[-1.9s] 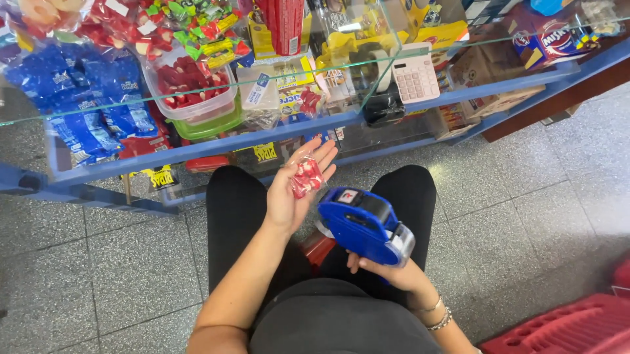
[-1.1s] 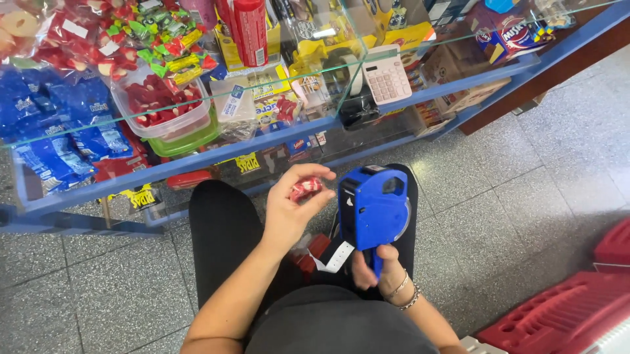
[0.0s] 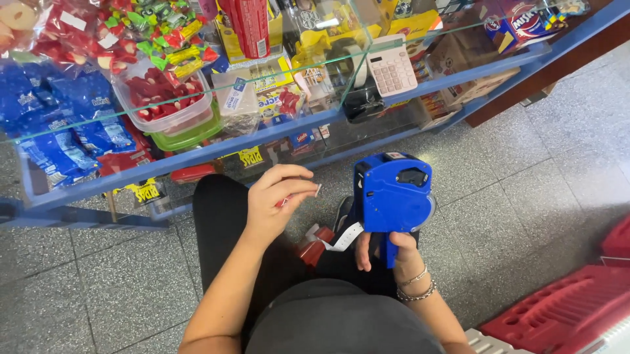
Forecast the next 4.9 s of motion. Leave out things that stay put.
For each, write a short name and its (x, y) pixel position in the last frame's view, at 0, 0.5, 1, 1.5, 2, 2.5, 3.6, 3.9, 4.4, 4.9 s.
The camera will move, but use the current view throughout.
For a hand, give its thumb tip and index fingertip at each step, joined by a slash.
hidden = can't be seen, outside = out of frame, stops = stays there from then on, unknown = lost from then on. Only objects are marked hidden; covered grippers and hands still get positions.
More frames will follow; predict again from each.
blue price label gun: (392, 197) (377, 201) (363, 202) (355, 202) (354, 207) (341, 202) (331, 194) (332, 193) (355, 185) (354, 185)
small clear bag of red candies: (283, 202) (290, 186) (293, 215) (300, 163) (303, 163) (303, 163) outside hidden hidden hidden
small clear bag of red candies: (289, 101) (289, 101) (289, 101) (289, 101) (289, 101) (289, 101) (289, 101) (289, 101) (289, 101) (305, 107)
left hand: (312, 187)/(317, 188) (290, 179)/(294, 167) (292, 203)/(292, 204) (285, 160)/(296, 147) (288, 157)/(301, 144) (291, 161)/(304, 148) outside outside (288, 94)/(273, 96) (301, 109)/(300, 101)
right hand: (394, 236)/(360, 246) (366, 237)/(345, 229) (351, 235)/(337, 227) (336, 233)/(341, 230) (334, 228)/(336, 228) (333, 233)/(341, 230) (330, 224)/(327, 224) (330, 223)/(328, 222) (340, 212)/(334, 205) (341, 212)/(337, 208)

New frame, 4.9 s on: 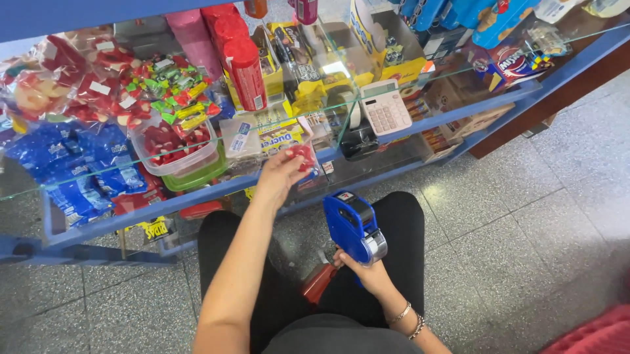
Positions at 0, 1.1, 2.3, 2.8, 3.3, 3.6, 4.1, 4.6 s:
blue price label gun: (353, 227) (334, 240) (335, 227) (394, 203) (449, 94) (443, 81) stops
small clear bag of red candies: (302, 157) (285, 188) hidden hidden hidden hidden hidden hidden
clear tub of red and white candies: (175, 143) (175, 143) (175, 143) (175, 143) (175, 143) (175, 143) (165, 151) (260, 237)
left hand: (301, 157)/(301, 149) (273, 185)/(283, 178) (88, 124)/(98, 122) unknown
right hand: (341, 255)/(337, 251) (336, 269)/(348, 280) (330, 253)/(326, 256) (379, 224)/(391, 218) (445, 118)/(466, 112) (436, 110)/(458, 103) (294, 243)/(288, 229) (284, 226)/(270, 209)

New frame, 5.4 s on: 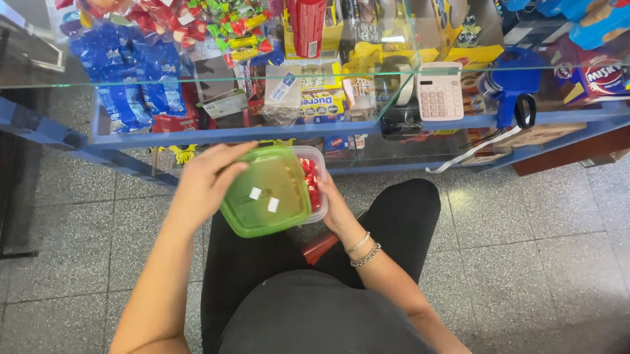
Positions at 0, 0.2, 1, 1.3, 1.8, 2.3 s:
clear tub of red and white candies: (307, 184) (282, 201) (273, 207) (277, 211) (268, 218) (272, 223)
green lid with two white stickers: (264, 192) (279, 195) (271, 203) (275, 207) (267, 215) (272, 220)
left hand: (243, 161)/(250, 143) (276, 165)/(270, 147) (263, 172)/(264, 164) (273, 180)/(266, 166) (295, 214)/(280, 175) (292, 170)/(279, 183)
right hand: (316, 177)/(315, 158) (309, 179)/(301, 163) (292, 187)/(295, 172) (292, 188)/(296, 170) (288, 191)/(282, 177) (296, 185)/(310, 200)

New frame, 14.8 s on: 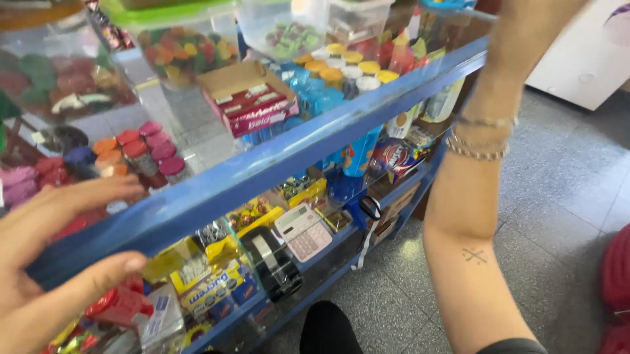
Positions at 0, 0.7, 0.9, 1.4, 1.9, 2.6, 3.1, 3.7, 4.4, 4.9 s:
green lid with one white sticker: hidden outside outside outside outside outside (226, 330) outside outside outside
left hand: (143, 259)/(135, 189) outside outside outside outside outside outside outside outside outside
right hand: outside outside/(327, 331) outside outside outside (260, 332)/(251, 347) (255, 334)/(249, 321) outside outside outside/(131, 352)

